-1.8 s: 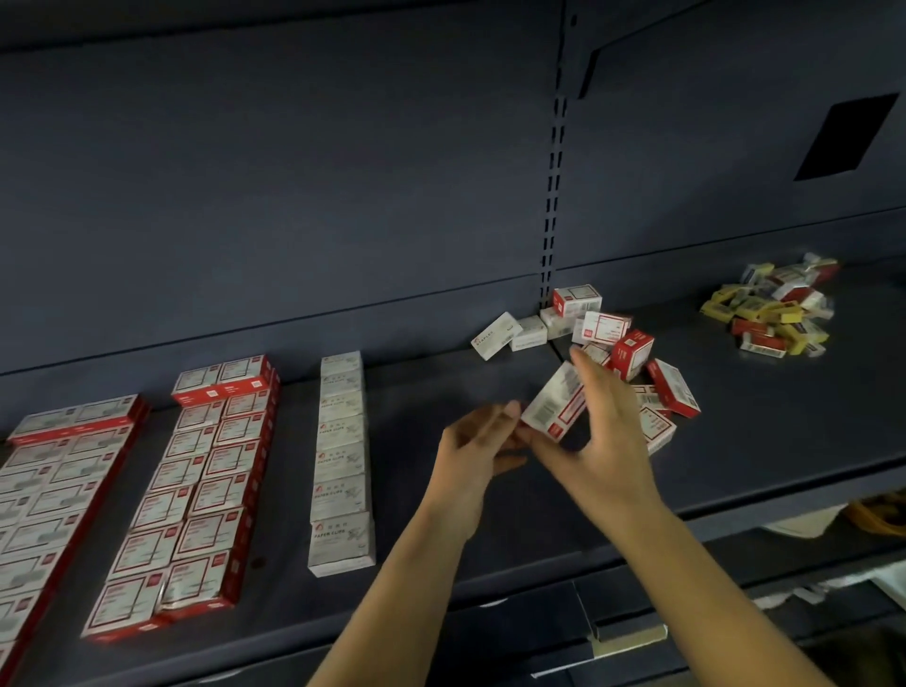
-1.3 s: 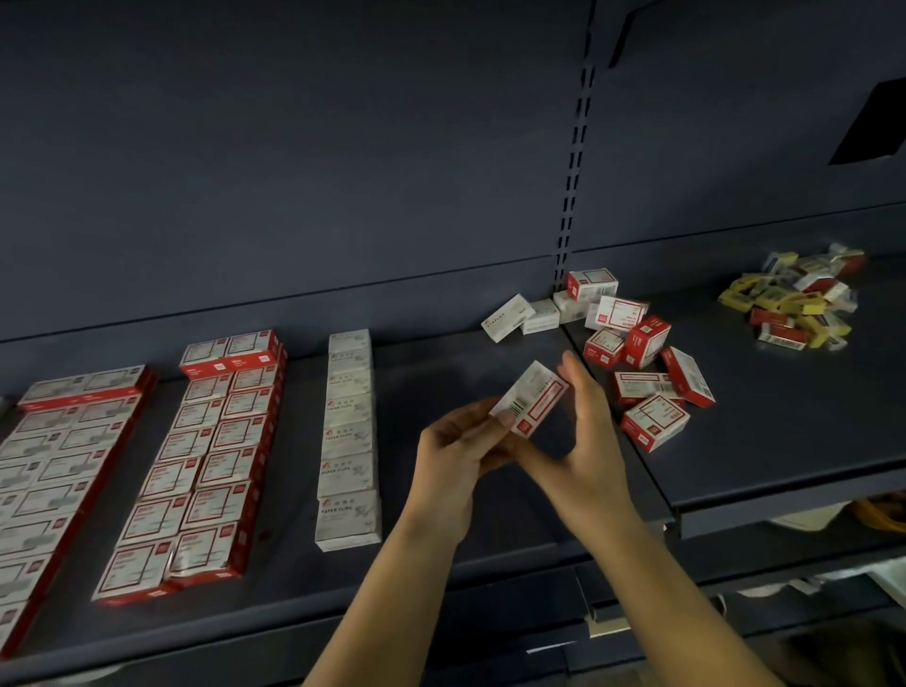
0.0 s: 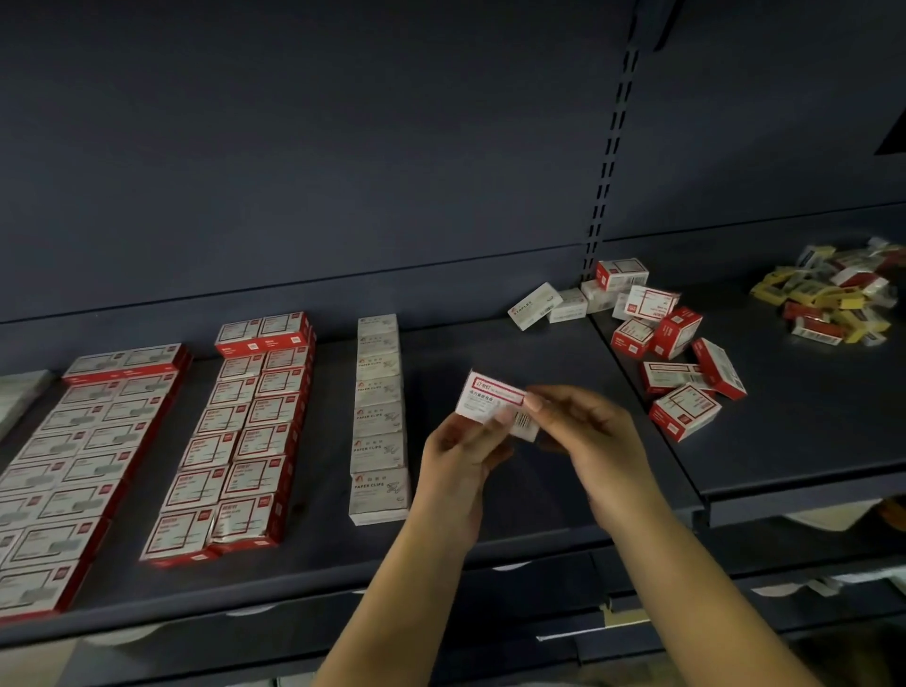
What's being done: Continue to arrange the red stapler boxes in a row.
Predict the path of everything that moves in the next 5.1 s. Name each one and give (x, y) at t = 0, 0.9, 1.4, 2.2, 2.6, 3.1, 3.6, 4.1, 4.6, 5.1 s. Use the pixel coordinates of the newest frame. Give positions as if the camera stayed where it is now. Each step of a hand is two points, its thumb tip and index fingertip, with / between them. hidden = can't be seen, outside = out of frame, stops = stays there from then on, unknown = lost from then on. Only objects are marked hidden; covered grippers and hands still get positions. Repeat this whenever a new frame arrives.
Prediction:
flat red and white staple box: (498, 405) (521, 349) (520, 351) (459, 402) (475, 362) (407, 387) (157, 406) (83, 393) (91, 384) (82, 386)
left hand: (521, 410)/(517, 399) (517, 380)/(516, 358) (487, 366)/(488, 362) (450, 348)/(455, 348) (443, 368)/(441, 351) (364, 389)/(360, 371) (94, 407)/(100, 390) outside/(14, 405) (30, 391)/(53, 389) (28, 384)/(48, 372)
right hand: (528, 397)/(525, 391) (515, 356)/(501, 349) (556, 333)/(519, 334) (501, 365)/(479, 372) (495, 363)/(486, 358) (414, 399)/(430, 350) (113, 428)/(107, 370) (45, 407)/(48, 372) (69, 398)/(78, 384) (66, 405)/(73, 381)

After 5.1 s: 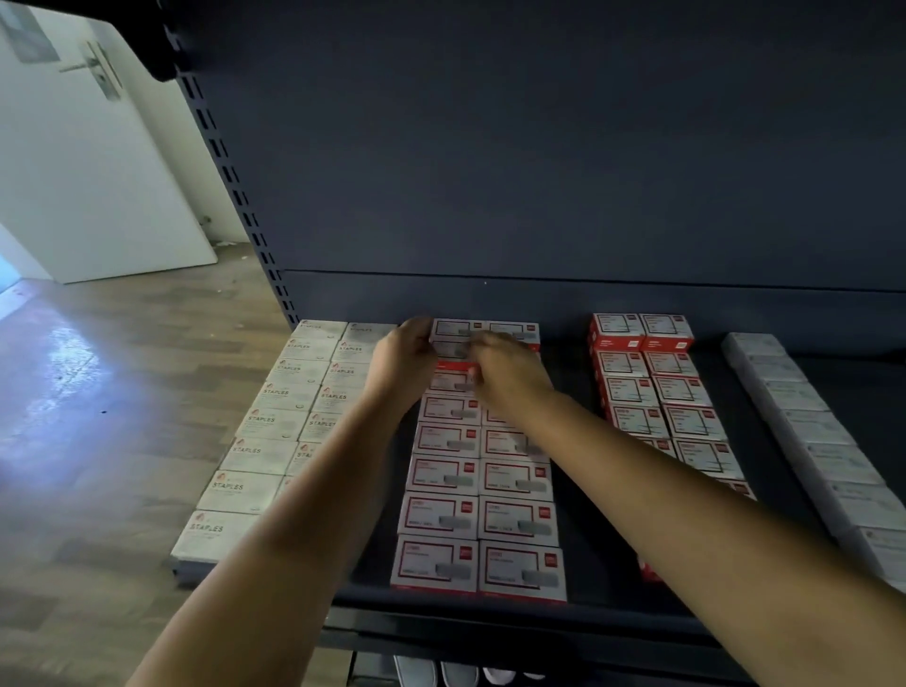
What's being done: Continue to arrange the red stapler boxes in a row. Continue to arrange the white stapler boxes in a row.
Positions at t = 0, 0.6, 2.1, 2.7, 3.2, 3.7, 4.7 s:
white staple box: outside outside outside outside (897, 421) (614, 417) (355, 355)
left hand: (434, 342)/(447, 334) (708, 389)/(712, 351) outside outside outside/(882, 403) (600, 450)/(629, 411) (297, 397)/(296, 341)
right hand: (463, 371)/(457, 346) (757, 423)/(730, 386) outside outside outside (614, 448)/(614, 396) (352, 376)/(359, 324)

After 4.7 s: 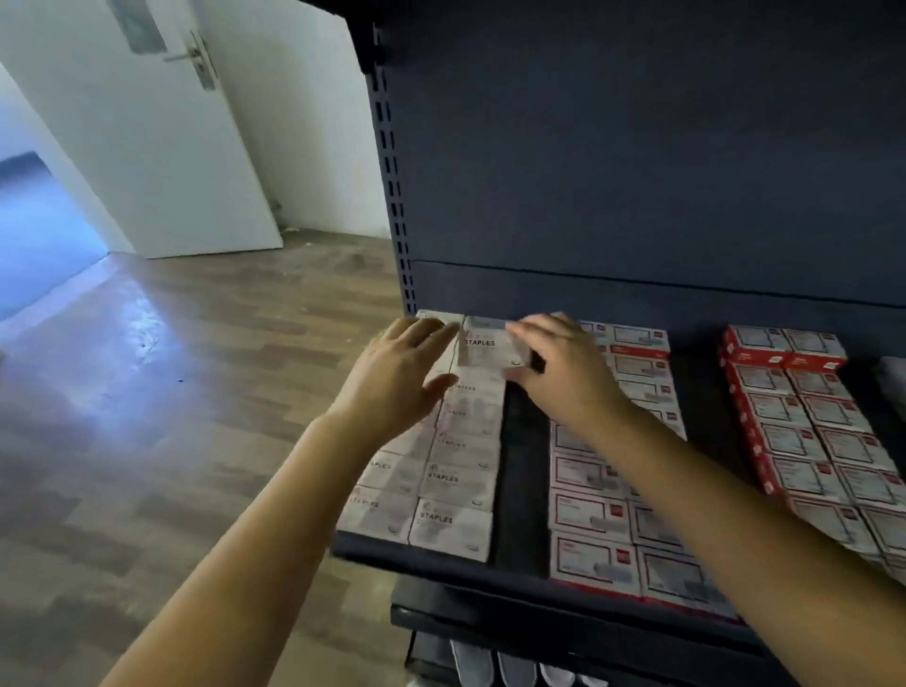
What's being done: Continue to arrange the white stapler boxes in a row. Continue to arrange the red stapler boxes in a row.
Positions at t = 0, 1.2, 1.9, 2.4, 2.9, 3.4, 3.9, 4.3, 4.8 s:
white staple box: (494, 348) (448, 317) (444, 311) (437, 315) stops
left hand: (444, 386)/(446, 331) (432, 325)/(442, 316) (450, 317)/(461, 307) (662, 412)/(651, 381) (757, 478)/(741, 440) outside outside outside outside
right hand: (503, 369)/(509, 318) (484, 346)/(486, 310) (538, 369)/(545, 329) (695, 428)/(693, 372) (812, 481)/(808, 420) outside outside outside outside

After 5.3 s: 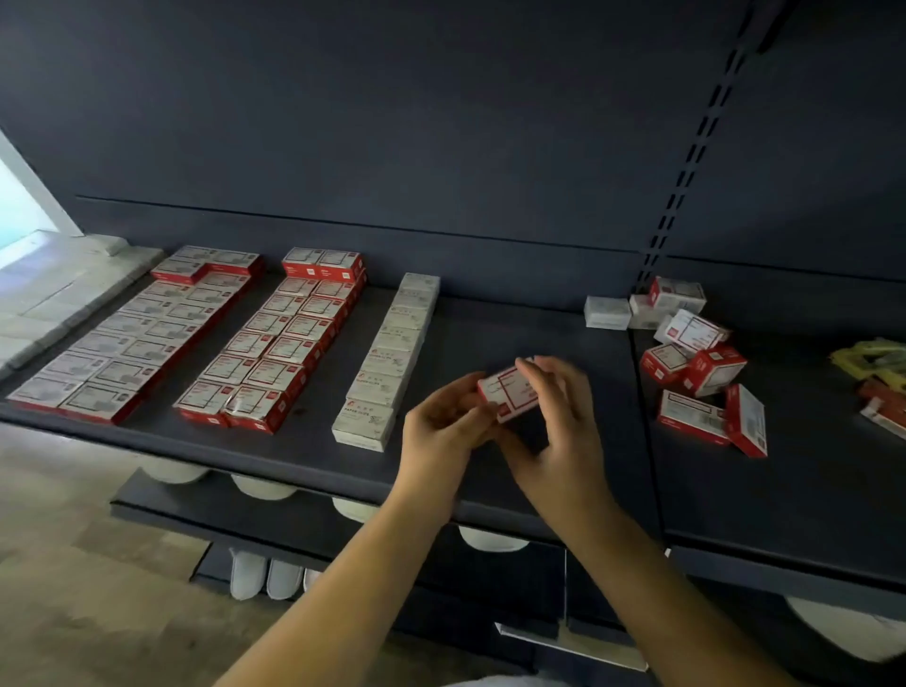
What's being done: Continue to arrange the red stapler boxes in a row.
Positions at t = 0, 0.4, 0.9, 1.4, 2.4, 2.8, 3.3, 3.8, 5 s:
small red and white staple box: (510, 394) (435, 394) (442, 393) (430, 405) (249, 341) (275, 287) (293, 277) stops
left hand: (491, 407)/(491, 377) (415, 378)/(417, 340) (422, 391)/(421, 347) (402, 415)/(410, 388) (228, 351)/(256, 320) (272, 292)/(294, 255) (289, 277)/(305, 268) (284, 277)/(307, 265) (562, 430)/(574, 388)
right hand: (498, 420)/(521, 358) (472, 381)/(477, 350) (439, 410)/(441, 393) (427, 430)/(437, 405) (246, 366)/(264, 319) (288, 320)/(299, 281) (281, 322)/(288, 291) (295, 326)/(303, 297) (679, 414)/(688, 387)

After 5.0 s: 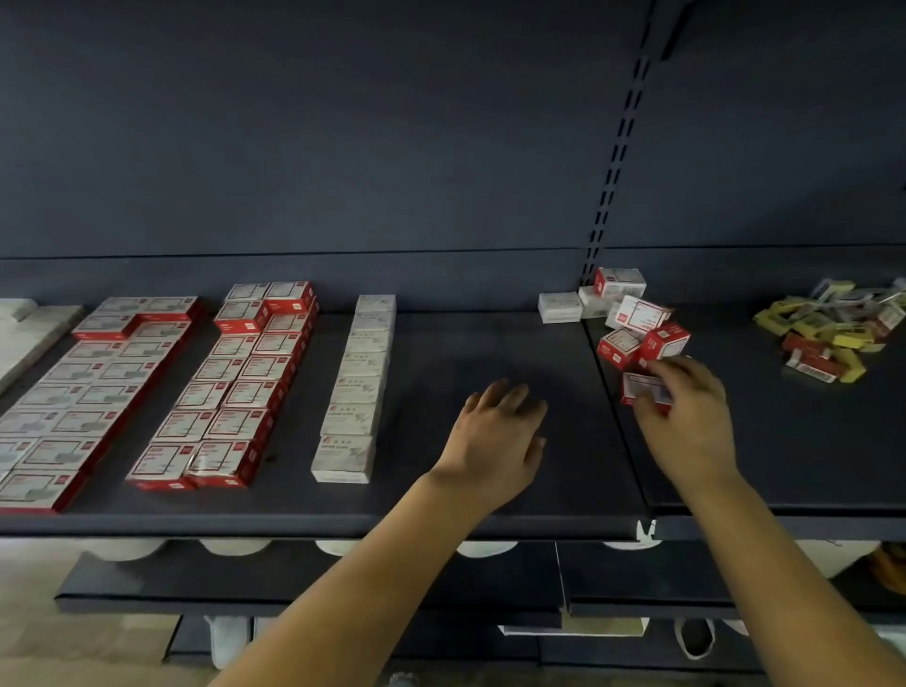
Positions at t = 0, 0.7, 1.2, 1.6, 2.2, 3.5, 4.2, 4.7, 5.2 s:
flat red and white staple box: hidden (689, 381) (605, 400) (564, 405) (487, 384) (135, 385) (123, 348) (108, 342) (120, 348)
left hand: (540, 427)/(544, 385) (575, 445)/(576, 419) (559, 403)/(559, 395) (538, 421)/(533, 408) (478, 393)/(469, 391) (106, 403)/(157, 391) (102, 332)/(142, 307) (80, 338)/(111, 331) (109, 395)/(121, 344)
right hand: (641, 393)/(644, 367) (684, 397)/(701, 382) (605, 433)/(631, 365) (572, 437)/(595, 366) (510, 408)/(505, 378) (150, 375)/(157, 364) (133, 351)/(153, 332) (103, 358)/(141, 304) (100, 361)/(119, 319)

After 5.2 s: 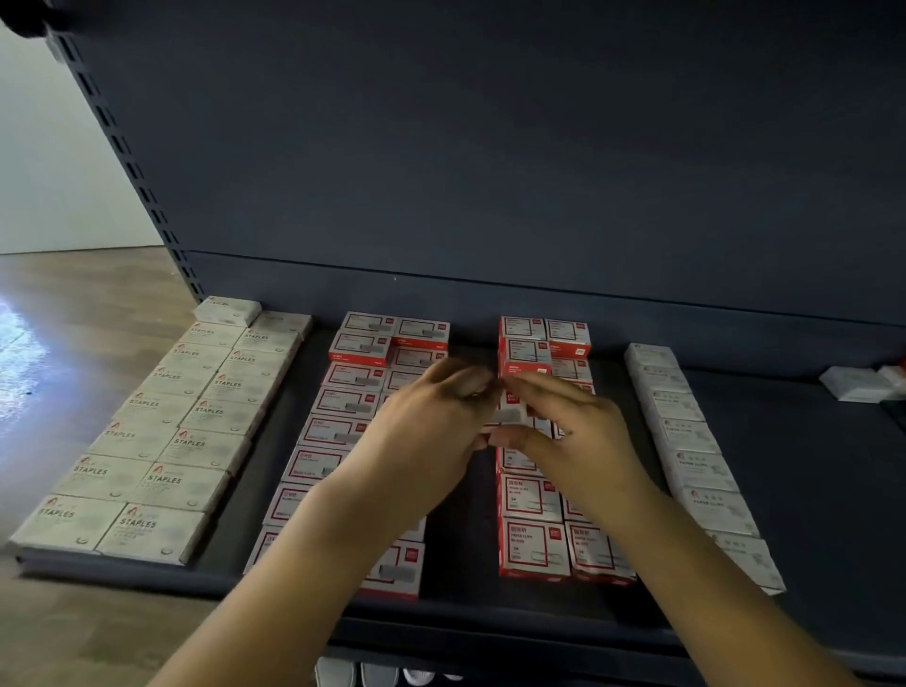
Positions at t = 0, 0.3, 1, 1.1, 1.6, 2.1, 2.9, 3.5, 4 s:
flat red and white staple box: (507, 408) (444, 363) (420, 354) stops
left hand: (465, 456)/(489, 398) (441, 361)/(463, 338) (414, 349)/(428, 336) (412, 347)/(426, 335) (400, 363)/(387, 320) (457, 369)/(442, 309) outside/(893, 471) outside outside
right hand: (492, 423)/(496, 370) (470, 396)/(480, 334) (453, 398)/(448, 356) (455, 395)/(449, 356) (464, 409)/(457, 376) (526, 413)/(518, 374) (901, 546)/(896, 500) outside outside

